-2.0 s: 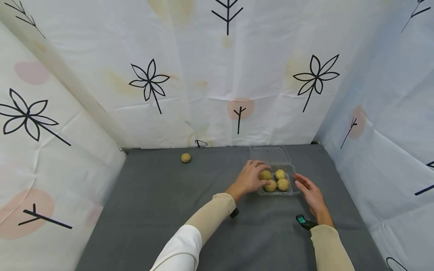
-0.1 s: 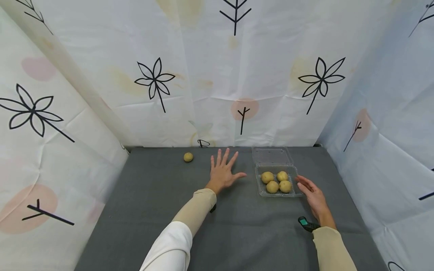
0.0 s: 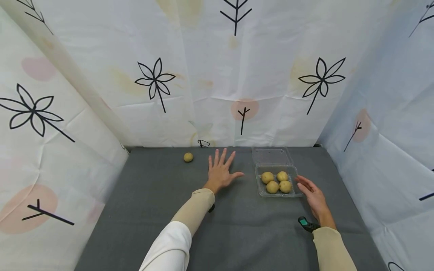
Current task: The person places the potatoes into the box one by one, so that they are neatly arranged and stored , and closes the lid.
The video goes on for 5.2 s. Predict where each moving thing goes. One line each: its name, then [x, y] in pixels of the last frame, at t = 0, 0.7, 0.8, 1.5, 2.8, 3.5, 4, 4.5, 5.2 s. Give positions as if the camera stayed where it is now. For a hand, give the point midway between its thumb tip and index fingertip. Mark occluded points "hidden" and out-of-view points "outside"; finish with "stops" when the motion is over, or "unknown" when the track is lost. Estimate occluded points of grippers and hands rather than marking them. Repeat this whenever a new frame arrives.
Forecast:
left hand: [238, 163] [222, 161] unknown

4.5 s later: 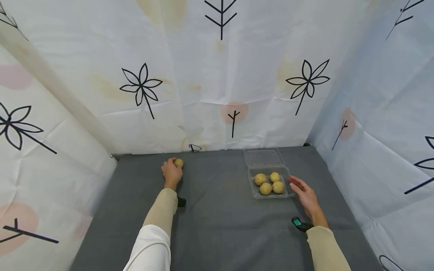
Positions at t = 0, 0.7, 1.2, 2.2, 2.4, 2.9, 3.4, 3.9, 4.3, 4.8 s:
small yellow potato: [179, 163] [181, 162] [185, 162] [195, 160] [197, 160] [203, 158] [211, 155] [218, 153] [224, 152] [233, 153]
left hand: [177, 161] [179, 160] [183, 161] [194, 160] [197, 159] [204, 157] [210, 153] [218, 153] [223, 152] [233, 153]

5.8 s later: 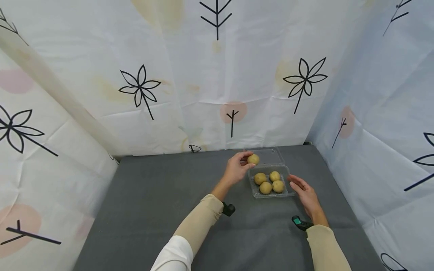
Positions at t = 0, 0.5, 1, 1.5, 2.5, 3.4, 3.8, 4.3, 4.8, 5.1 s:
small yellow potato: [253, 160] [262, 166] [269, 170] [269, 175] stops
left hand: [254, 160] [263, 166] [270, 169] [273, 175] [274, 176] [271, 174] [260, 166] [251, 162] [245, 162] [244, 163]

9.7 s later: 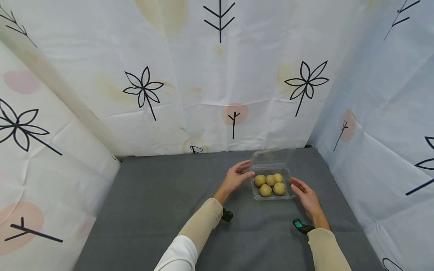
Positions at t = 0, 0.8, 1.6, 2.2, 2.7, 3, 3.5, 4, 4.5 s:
left hand: [252, 167] [249, 166] [252, 169] [254, 172] [254, 175] [254, 177] [254, 180] [255, 182] [256, 183]

